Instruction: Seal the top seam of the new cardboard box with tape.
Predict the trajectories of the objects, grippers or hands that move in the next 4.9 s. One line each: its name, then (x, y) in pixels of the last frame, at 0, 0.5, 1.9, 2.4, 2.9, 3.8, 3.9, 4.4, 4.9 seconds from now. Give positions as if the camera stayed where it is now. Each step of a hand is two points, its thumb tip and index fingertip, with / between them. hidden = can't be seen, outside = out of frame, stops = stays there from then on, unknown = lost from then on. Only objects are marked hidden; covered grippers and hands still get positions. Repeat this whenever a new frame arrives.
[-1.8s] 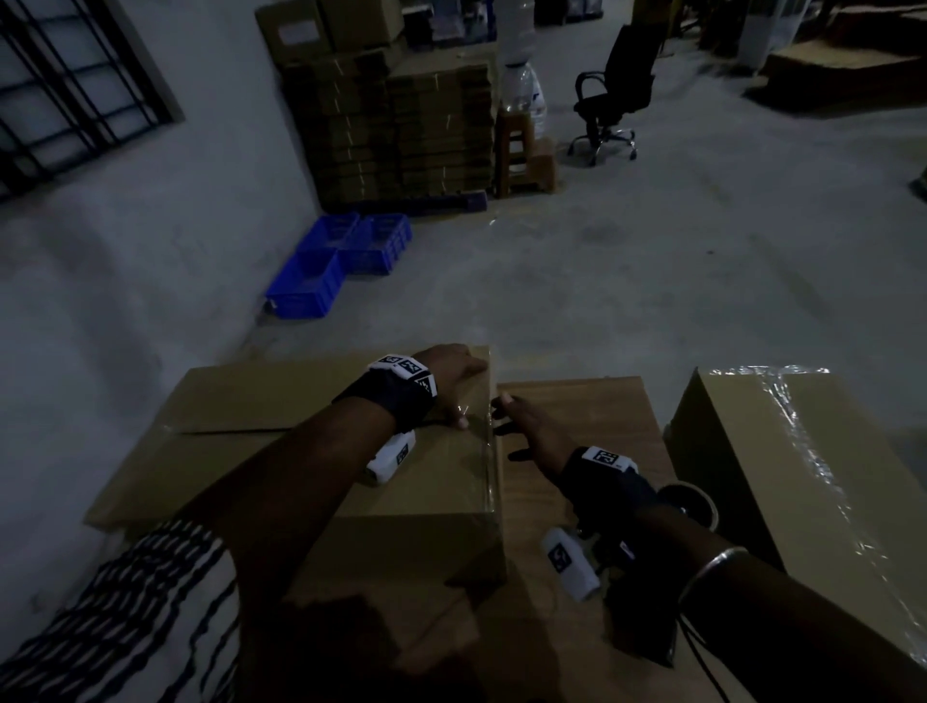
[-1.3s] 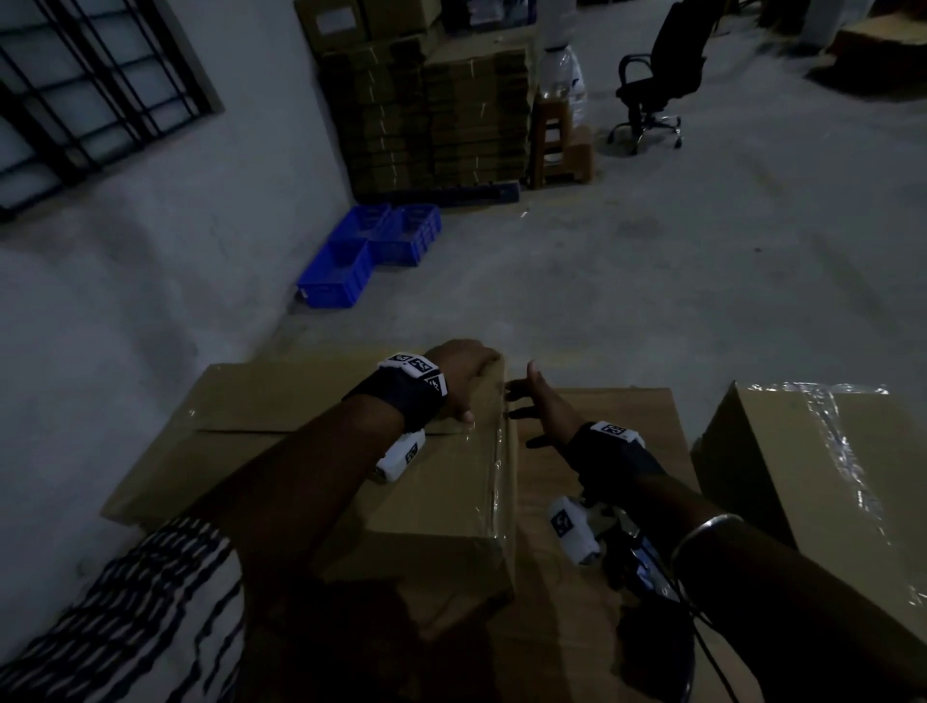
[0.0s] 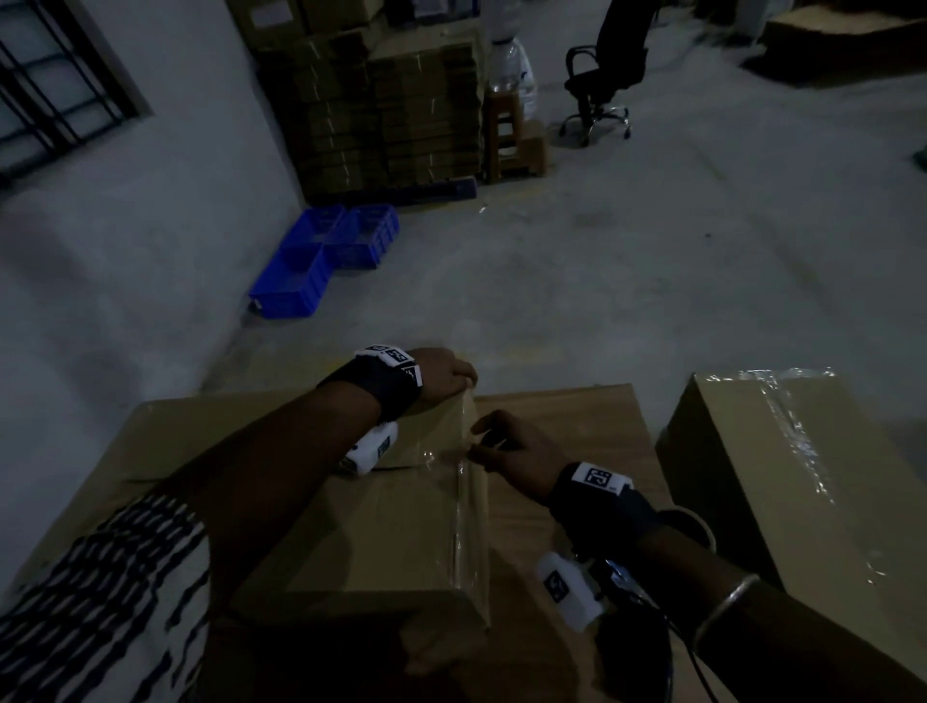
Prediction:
cardboard box with clear tape: (311, 515) (304, 509) (232, 630) (262, 621) (280, 604) (274, 600) (272, 603) (270, 605) (266, 609)
left hand: (468, 377)/(472, 378) (470, 385)/(476, 394) (281, 574)/(301, 526) (248, 550)/(264, 519) (337, 500)/(323, 497) (344, 496)/(326, 500) (334, 521)/(313, 513) (297, 527)/(281, 489) (269, 527)/(242, 522)
right hand: (456, 443)/(473, 433) (435, 519)/(462, 466) unknown

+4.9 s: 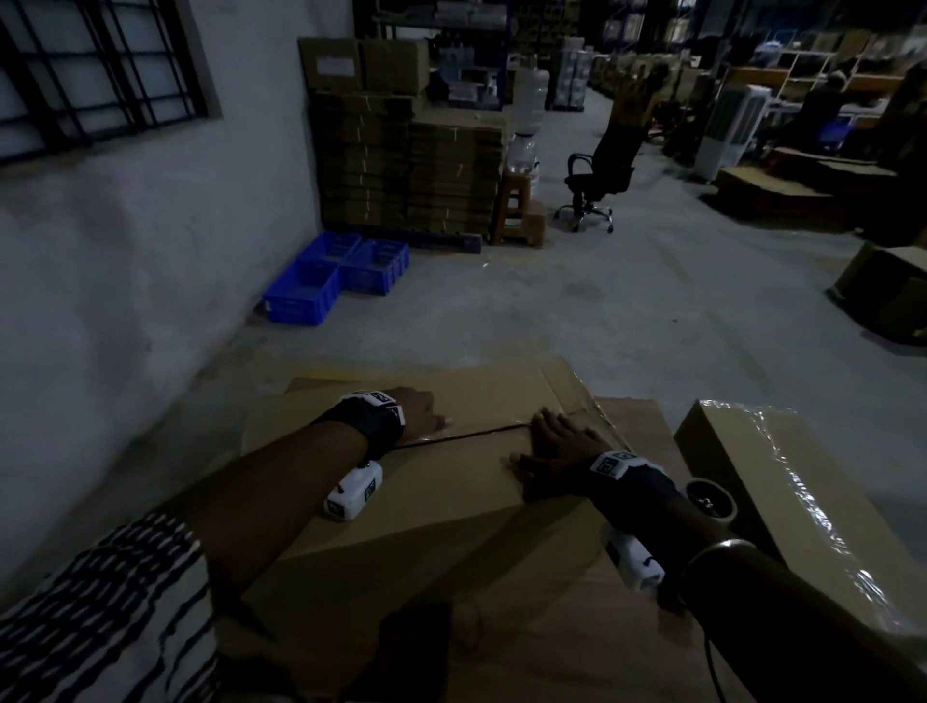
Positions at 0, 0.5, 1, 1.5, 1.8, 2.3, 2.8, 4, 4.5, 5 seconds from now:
cardboard box with clear tape: (435, 486) (440, 480) (430, 481) (422, 482) (420, 481) (422, 483) (425, 480) (420, 478) (403, 471) (376, 458)
left hand: (451, 420)/(418, 420) (413, 438)/(392, 406) (330, 444)/(323, 401) (311, 452)/(304, 401) (306, 454)/(298, 404) (299, 444)/(297, 408) (309, 455)/(298, 408) (296, 440)/(298, 407) (271, 445)/(275, 412) (273, 530)/(260, 462)
right hand: (506, 469)/(531, 419) (509, 461)/(535, 415) (501, 456)/(533, 414) (445, 459)/(503, 417) (442, 455)/(500, 418) (411, 462)/(474, 421) (368, 477)/(431, 429) (233, 549)/(295, 466) (219, 574)/(281, 472) (333, 583)/(333, 489)

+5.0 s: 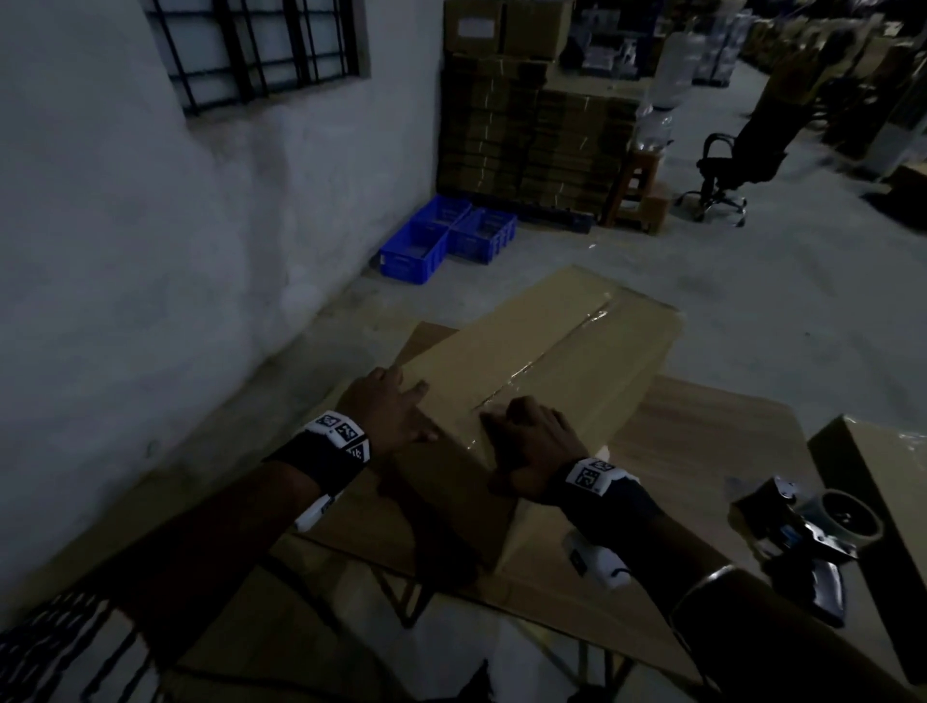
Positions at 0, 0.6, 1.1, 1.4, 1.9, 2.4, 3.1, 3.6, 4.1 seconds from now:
cardboard box with clear tape: (529, 391) (606, 403) (602, 393) (598, 393) (595, 399) (599, 402) (591, 399) stops
left hand: (435, 434)/(423, 378) (548, 451)/(528, 424) (535, 451)/(527, 423) (538, 449)/(531, 421) (537, 453)/(527, 424) (525, 451)/(523, 423) (505, 461)/(496, 425) (493, 445)/(492, 433) (501, 442)/(487, 447)
right hand: (488, 486)/(485, 412) (635, 485)/(609, 421) (566, 460)/(576, 446) (582, 459)/(596, 454) (677, 507)/(680, 487) (691, 498)/(686, 487) (617, 487)/(619, 447) (570, 456)/(557, 446) (563, 454)/(559, 448)

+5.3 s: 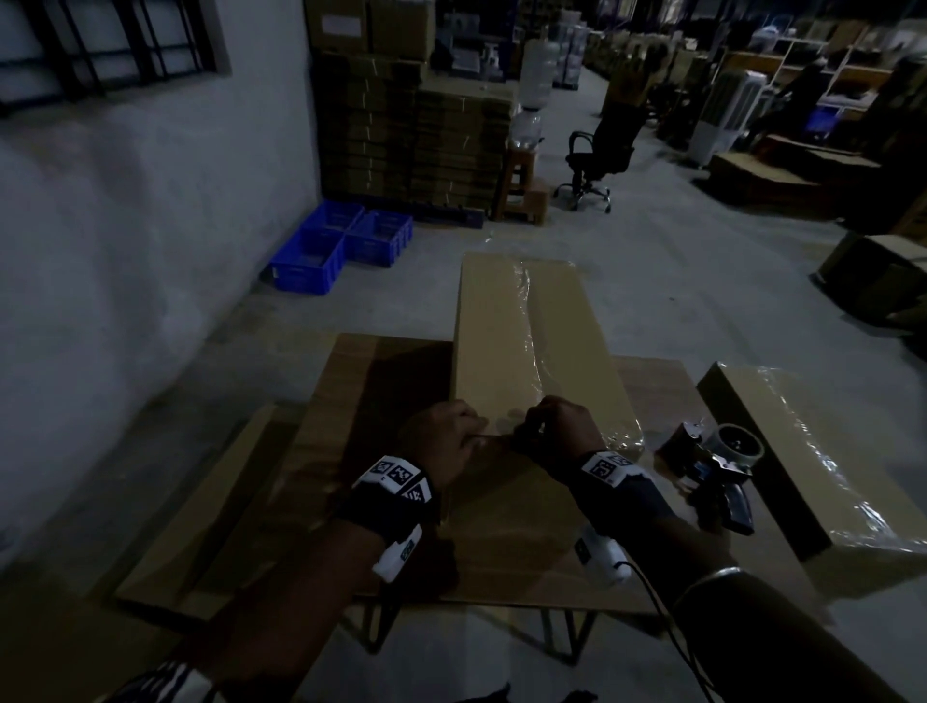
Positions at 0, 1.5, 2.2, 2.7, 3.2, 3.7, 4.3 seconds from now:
cardboard box with clear tape: (533, 384) (566, 390) (568, 391) (567, 388) (566, 387) (546, 382) (544, 376)
left hand: (483, 439)/(487, 420) (580, 452)/(551, 436) (605, 446)/(552, 420) (604, 446)/(555, 423) (543, 442)/(542, 429) (491, 389)/(436, 391) (500, 392)/(471, 394)
right hand: (513, 437)/(522, 438) (637, 443)/(621, 441) (645, 451)/(626, 441) (642, 448)/(626, 441) (634, 443)/(631, 444) (597, 406)/(619, 413) (587, 395)/(606, 416)

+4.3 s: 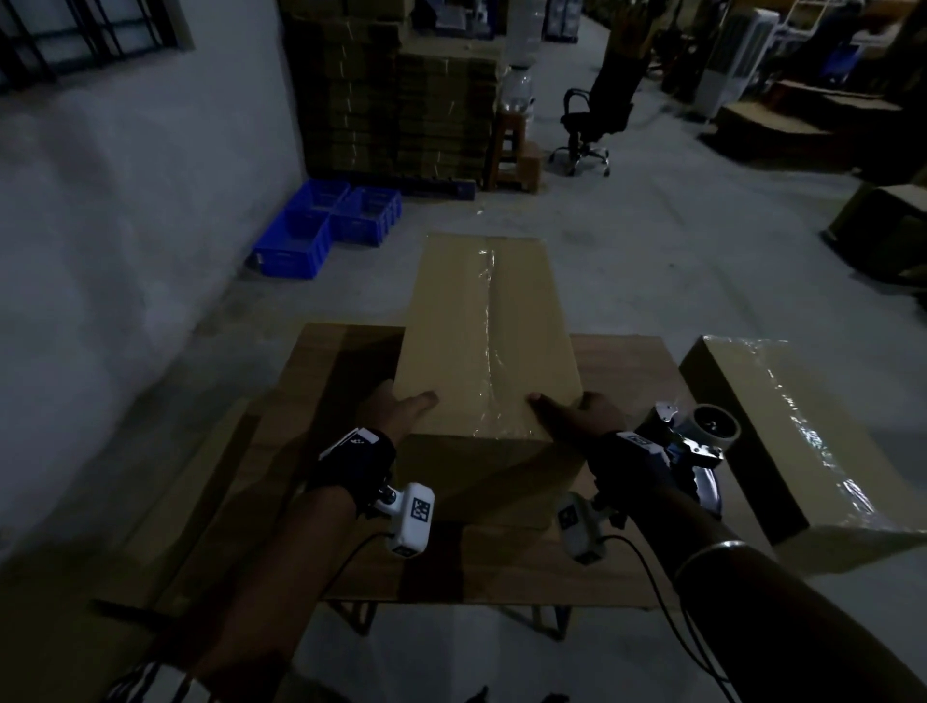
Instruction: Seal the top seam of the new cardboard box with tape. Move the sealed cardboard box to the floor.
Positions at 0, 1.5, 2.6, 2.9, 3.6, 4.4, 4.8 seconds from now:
cardboard box with clear tape: (488, 370) outside outside outside outside outside outside
left hand: (439, 390)/(415, 391) outside outside outside outside/(739, 699) outside outside
right hand: (529, 390)/(557, 409) outside outside outside outside outside outside

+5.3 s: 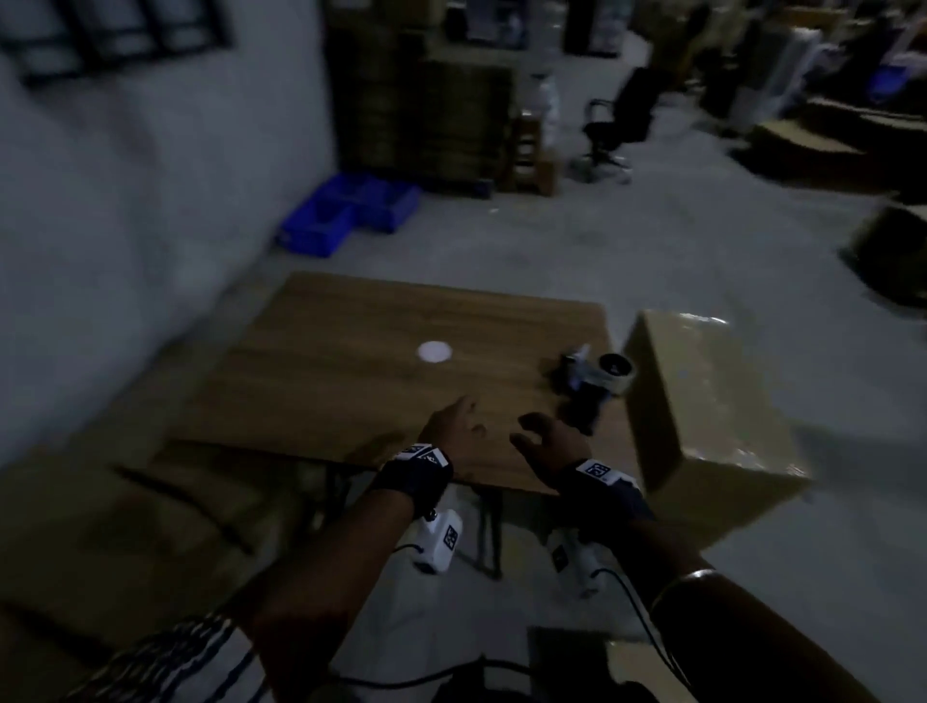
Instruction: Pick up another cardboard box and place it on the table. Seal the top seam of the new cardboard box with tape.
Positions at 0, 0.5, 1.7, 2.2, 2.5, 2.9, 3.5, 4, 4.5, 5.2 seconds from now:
plain untaped cardboard box: (87, 544) (87, 544) (111, 542) (98, 533) (90, 527) (78, 519) (97, 329) (302, 287) (413, 314) (425, 330)
left hand: (485, 427)/(477, 401) (127, 471)/(119, 451) (39, 573)/(9, 612) unknown
right hand: (511, 436)/(522, 422) (168, 453)/(190, 441) (107, 503)/(133, 485) unknown

